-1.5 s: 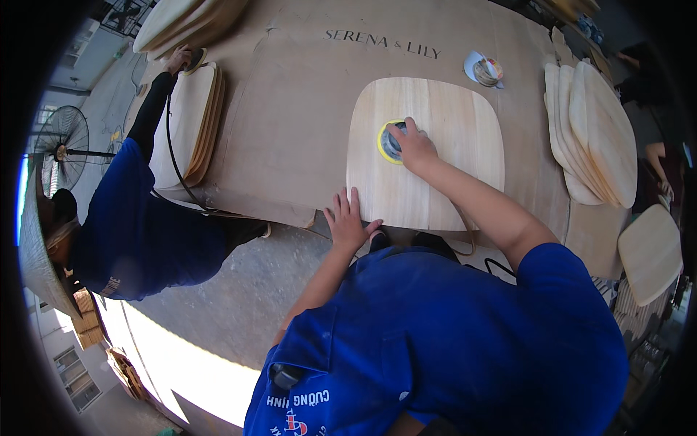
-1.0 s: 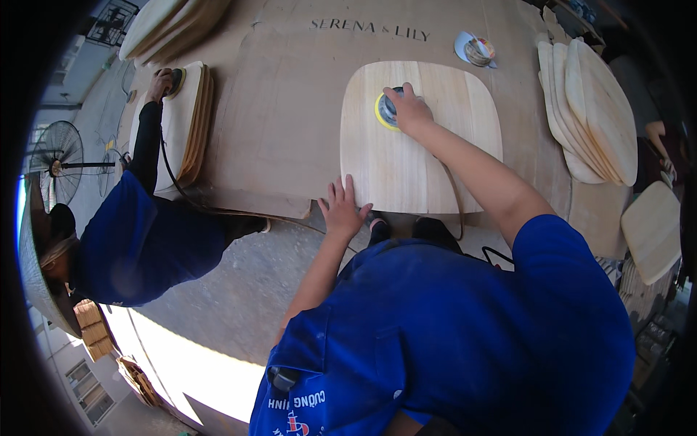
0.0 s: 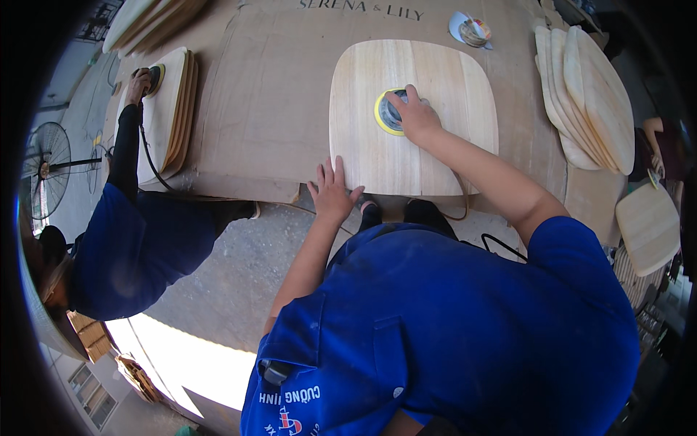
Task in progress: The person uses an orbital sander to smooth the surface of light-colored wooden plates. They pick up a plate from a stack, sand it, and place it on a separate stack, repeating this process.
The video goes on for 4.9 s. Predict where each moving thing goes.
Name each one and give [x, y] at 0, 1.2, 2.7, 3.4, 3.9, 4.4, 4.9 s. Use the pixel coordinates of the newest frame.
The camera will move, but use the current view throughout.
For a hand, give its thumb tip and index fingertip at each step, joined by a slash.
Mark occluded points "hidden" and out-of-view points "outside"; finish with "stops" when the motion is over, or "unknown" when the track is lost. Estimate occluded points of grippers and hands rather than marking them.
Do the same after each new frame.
orbital sander with yellow pad: [393, 111] [367, 142] [379, 114] [391, 123] [382, 175] [352, 76] [335, 153]
right hand: [406, 119]/[388, 99] [379, 147]/[358, 132] [393, 115]/[372, 99] [399, 132]/[386, 108] [396, 181]/[371, 171] [358, 79]/[342, 61] [344, 158]/[321, 149]

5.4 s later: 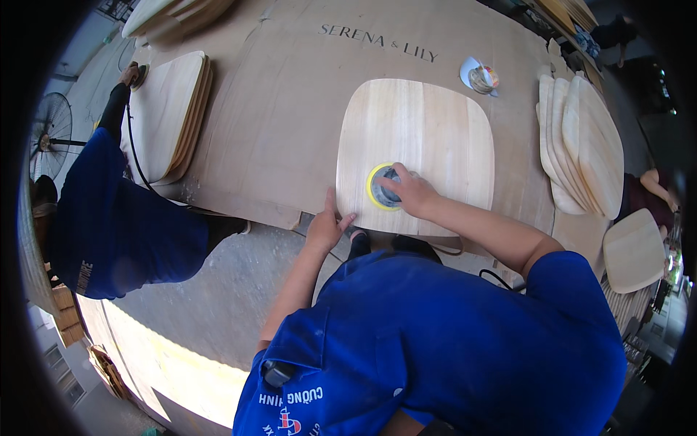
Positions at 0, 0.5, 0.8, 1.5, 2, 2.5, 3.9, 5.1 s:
orbital sander with yellow pad: [386, 186] [398, 90] [388, 98] [475, 192] [522, 200] stops
light wooden plate: [416, 156] [409, 157] [411, 159] [412, 155] [407, 157] [409, 155] [298, 16] [298, 16]
light wooden plate: [634, 251] [634, 251] [634, 251] [634, 251] [634, 251] [634, 251] [634, 251] [633, 159]
left hand: [352, 218]/[325, 189] [355, 223]/[327, 189] [355, 220]/[327, 186] [345, 213]/[319, 182] [373, 218]/[362, 219] [386, 219]/[391, 230] [412, 170]/[407, 168] [569, 103]/[556, 92]
right hand: [399, 196]/[378, 181] [402, 97]/[394, 72] [392, 108]/[381, 83] [474, 203]/[473, 170] [516, 203]/[526, 181] [466, 207]/[473, 204] [586, 164]/[590, 161] [596, 178]/[602, 189]

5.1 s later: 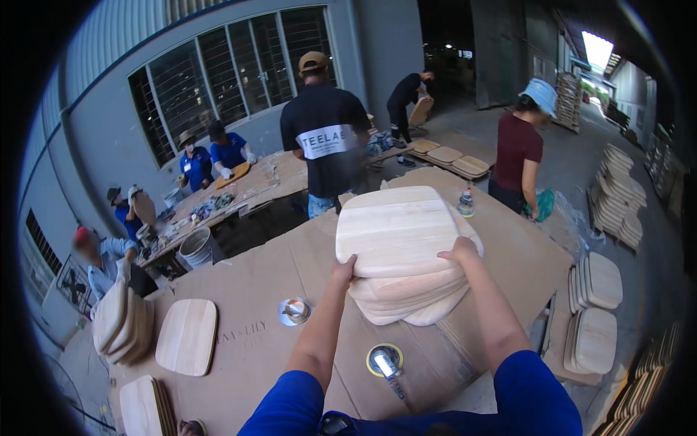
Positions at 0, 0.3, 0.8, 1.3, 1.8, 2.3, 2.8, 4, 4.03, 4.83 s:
light wooden plate: [396, 231] [365, 264] [286, 367] [167, 413] [134, 398] [145, 407] [133, 407] [153, 402] [154, 401] [202, 400]
left hand: [355, 253]/[347, 254] [359, 275]/[346, 272] [301, 371]/[287, 357] [203, 405]/[184, 377] [196, 398]/[187, 375] [202, 413]/[196, 392] [202, 426]/[196, 407] [181, 413]/[195, 413] [180, 414]/[194, 413] [171, 400]/[185, 402]
right hand: [437, 258]/[457, 249] [453, 269]/[470, 254] [416, 286]/[418, 291] [313, 379]/[315, 390] [256, 406]/[251, 399] [224, 338]/[240, 343] [245, 369]/[243, 344] [261, 392]/[255, 353] [261, 392]/[254, 354] [268, 372]/[279, 333]

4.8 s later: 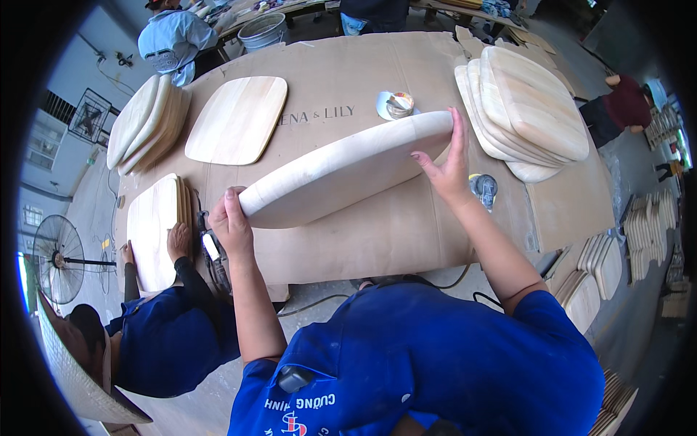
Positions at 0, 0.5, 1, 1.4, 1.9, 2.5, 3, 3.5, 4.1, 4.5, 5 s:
light wooden plate: [348, 171] [342, 158] [353, 182] [369, 206] [358, 208] stops
left hand: [227, 190]/[247, 193] [248, 206]/[265, 202] [235, 229]/[265, 221] [290, 241]/[299, 233] [323, 249]/[297, 236] [338, 223]/[314, 206] [348, 217]/[328, 198] [384, 158]/[365, 141] [370, 231]/[359, 210] [183, 306]/[185, 271] [348, 259]/[328, 242]
right hand: [408, 155]/[454, 109] [409, 123]/[434, 92] [475, 117]/[449, 128] [451, 177]/[444, 175] [431, 235]/[433, 222] [420, 255]/[416, 211] [419, 257]/[417, 212] [419, 259]/[417, 215] [424, 254]/[424, 220] [421, 199]/[412, 201] [420, 253]/[419, 246]

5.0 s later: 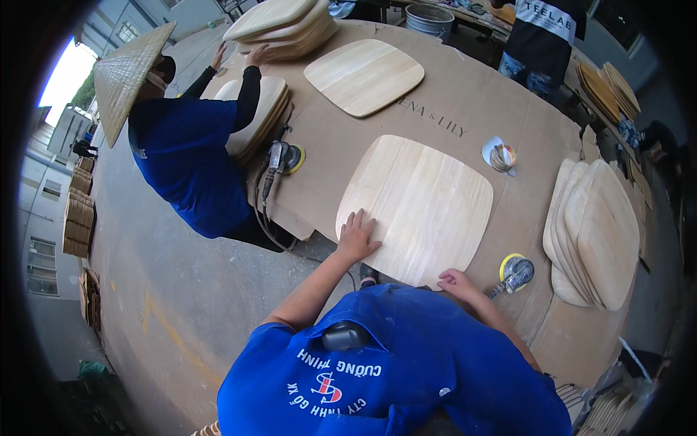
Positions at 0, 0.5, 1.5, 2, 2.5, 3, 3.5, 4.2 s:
orbital sander with yellow pad: [516, 271] [516, 271] [510, 266] [378, 215] [394, 169] [397, 169] [393, 171] [407, 142]
left hand: [378, 245]/[372, 220] [370, 242]/[360, 218] [294, 284]/[287, 280] [353, 242]/[339, 219] [355, 243]/[340, 219] [355, 244]/[340, 218] [354, 244]/[340, 218] [351, 249]/[348, 221]
right hand: [436, 284]/[439, 278] [476, 266]/[483, 257] [510, 273]/[525, 248] [389, 227]/[372, 207] [402, 180]/[398, 156] [407, 180]/[398, 159] [402, 182]/[393, 162] [411, 147]/[412, 123]

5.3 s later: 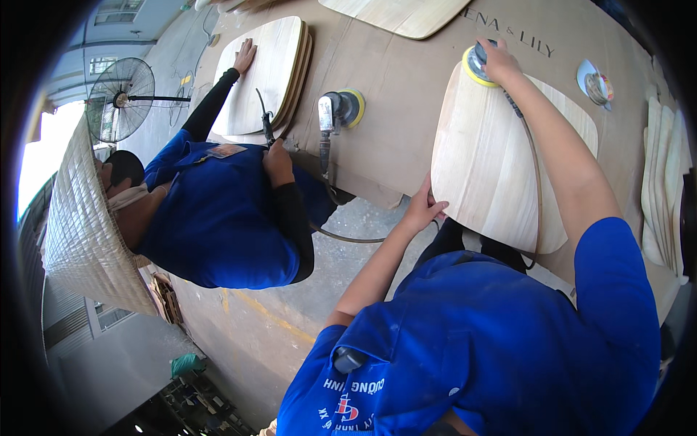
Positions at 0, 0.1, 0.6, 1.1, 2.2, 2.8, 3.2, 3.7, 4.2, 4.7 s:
orbital sander with yellow pad: [480, 62] [469, 71] [449, 184] [488, 123] [526, 211] [538, 125] [534, 140] [488, 72] [523, 81] [547, 148]
left hand: [445, 204]/[431, 169] [445, 203]/[430, 169] [403, 186]/[404, 181] [436, 198]/[433, 194] [450, 191]/[441, 153] [448, 192]/[438, 154] [450, 193]/[442, 155] [452, 187]/[443, 153] stops
right hand: [486, 67]/[476, 42] [479, 71]/[463, 48] [460, 196]/[434, 185] [494, 137]/[482, 106] [537, 226]/[521, 207] [539, 135]/[540, 108] [537, 153]/[536, 124] [494, 70]/[483, 53] [529, 86]/[519, 62] [550, 163]/[549, 133]

